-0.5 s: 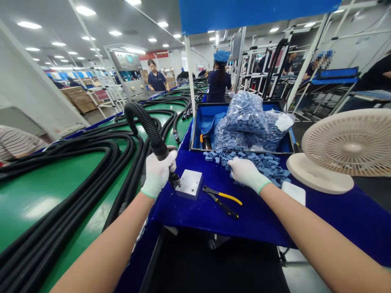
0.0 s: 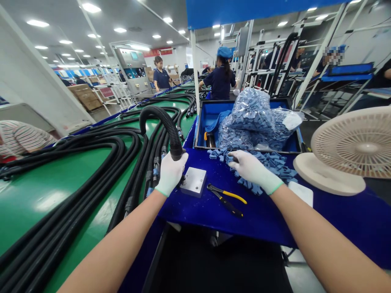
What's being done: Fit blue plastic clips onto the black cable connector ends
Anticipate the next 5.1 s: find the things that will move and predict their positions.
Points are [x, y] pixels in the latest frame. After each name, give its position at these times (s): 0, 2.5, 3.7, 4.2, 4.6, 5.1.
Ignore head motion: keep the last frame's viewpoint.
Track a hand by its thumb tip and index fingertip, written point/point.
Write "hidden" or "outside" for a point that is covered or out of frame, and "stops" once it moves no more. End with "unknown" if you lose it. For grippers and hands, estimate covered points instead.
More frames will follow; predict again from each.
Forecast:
yellow and black pliers: [227, 198] [227, 198] [227, 198] [216, 200] [207, 203] [193, 207]
black corrugated hose with connector: [166, 122] [117, 205] hidden hidden hidden hidden
black corrugated hose with connector: hidden [15, 271] [62, 224] [82, 236] [86, 230] [104, 211]
blue plastic clip: [231, 159] outside hidden hidden hidden hidden
left hand: [188, 154]/[185, 153] outside [132, 261]/[134, 251] [163, 246]/[171, 230] [168, 225]/[175, 212] [168, 205]/[169, 196]
right hand: [230, 163]/[228, 155] [193, 202]/[195, 199] [170, 265]/[158, 263] unknown

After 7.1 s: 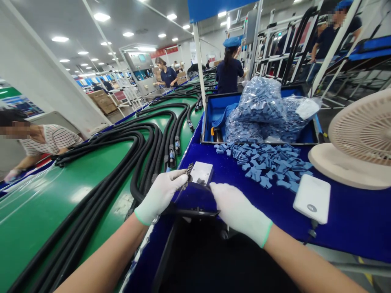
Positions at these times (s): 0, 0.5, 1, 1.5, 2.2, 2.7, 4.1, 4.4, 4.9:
yellow and black pliers: [209, 188] [235, 190] stops
black corrugated hose with connector: [134, 186] [140, 188] [134, 195] [143, 176] [159, 116] [175, 119] [112, 181] [125, 204] [125, 204]
black corrugated hose with connector: hidden hidden hidden hidden hidden hidden hidden [83, 229] [96, 214]
blue plastic clip: hidden hidden hidden hidden hidden [246, 168] [101, 235] [91, 292] [91, 292]
left hand: [189, 176]/[192, 173] [202, 206]/[212, 198] [207, 211]/[216, 187] [203, 206]/[207, 201] [186, 146]/[184, 144] [193, 149]/[191, 147] [117, 199]/[111, 192] [88, 258]/[84, 252] unknown
right hand: [220, 200]/[213, 193] [208, 214]/[207, 198] [217, 223]/[208, 186] [219, 218]/[220, 196] [265, 178]/[266, 182] [247, 167]/[245, 168] [190, 173]/[191, 172] [190, 175]/[191, 173] [171, 202]/[169, 196]

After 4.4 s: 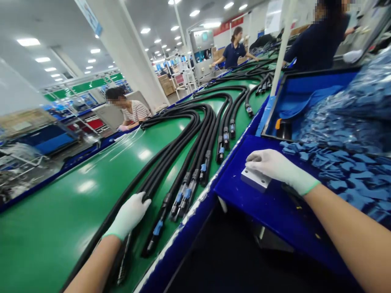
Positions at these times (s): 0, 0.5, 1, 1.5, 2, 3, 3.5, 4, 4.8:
yellow and black pliers: [294, 198] [294, 198] [294, 198] [299, 198] [276, 198] [269, 199] [302, 188] [331, 210] [331, 210]
black corrugated hose with connector: [153, 179] [165, 172] [185, 160] [205, 165] [218, 156] [222, 155] [221, 154] [222, 162] [219, 155]
right hand: [249, 166]/[248, 164] [231, 188]/[227, 181] [238, 247]/[227, 224] [318, 214]/[322, 216] [285, 225]/[270, 209] [275, 205]/[279, 207] [321, 222]/[308, 191] [297, 226]/[293, 183] [302, 224]/[299, 199]

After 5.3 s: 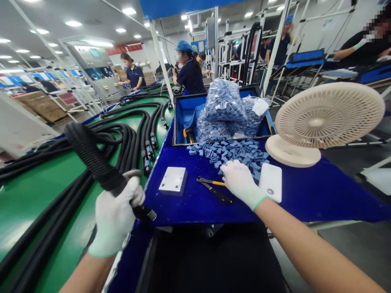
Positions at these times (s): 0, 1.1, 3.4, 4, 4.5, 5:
yellow and black pliers: [214, 186] [214, 186] [214, 186] [205, 184] [180, 206] [176, 211]
black corrugated hose with connector: hidden [125, 122] outside hidden hidden hidden
black corrugated hose with connector: hidden hidden outside [81, 233] [81, 215] [80, 215]
blue plastic clip: hidden [165, 175] outside hidden hidden hidden
right hand: [227, 175]/[225, 173] [172, 180]/[165, 175] outside [203, 203]/[209, 200] [194, 217]/[178, 212] [185, 226]/[179, 225]

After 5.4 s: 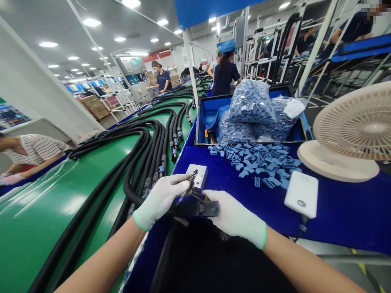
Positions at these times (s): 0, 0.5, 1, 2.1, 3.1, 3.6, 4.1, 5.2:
yellow and black pliers: [202, 196] [200, 195] [229, 189] stops
black corrugated hose with connector: [128, 187] [130, 185] [135, 188] [136, 176] [162, 123] [168, 122] [116, 139] [91, 233]
blue plastic clip: hidden hidden hidden hidden [222, 174] [183, 166] [154, 184] outside
left hand: [191, 182]/[193, 175] [192, 180]/[194, 176] [197, 201]/[205, 194] [170, 188]/[171, 184] [185, 152]/[183, 151] [187, 152]/[185, 149] [146, 158]/[147, 157] [46, 231]/[63, 233]
right hand: [208, 210]/[203, 205] [216, 205]/[210, 201] [206, 215]/[203, 190] [232, 213]/[219, 201] [220, 179]/[219, 179] [185, 171]/[191, 172] [185, 174]/[186, 173] outside/[126, 241]

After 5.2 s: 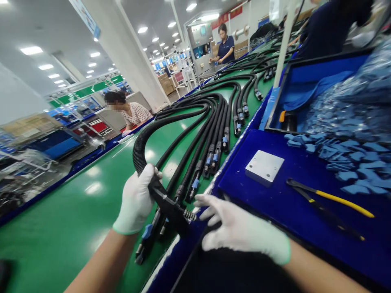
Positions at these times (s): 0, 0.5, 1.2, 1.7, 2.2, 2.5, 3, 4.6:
yellow and black pliers: [325, 203] [325, 203] [305, 200] [293, 198] [301, 199] [290, 195] [360, 203] [360, 203]
black corrugated hose with connector: [139, 151] [198, 171] [217, 154] [218, 156] [223, 151] [225, 151] [223, 146] [227, 96]
left hand: [152, 167]/[158, 171] [227, 217]/[241, 217] [271, 177]/[261, 168] [276, 180]/[268, 167] [301, 172]/[301, 158] [300, 172]/[298, 160] [284, 162]/[282, 147] [261, 136]/[258, 130]
right hand: [205, 243]/[197, 198] [280, 272]/[263, 243] [314, 218]/[297, 204] [293, 215]/[290, 207] [297, 209]/[290, 200] [287, 201]/[289, 204] [318, 224]/[313, 187] outside

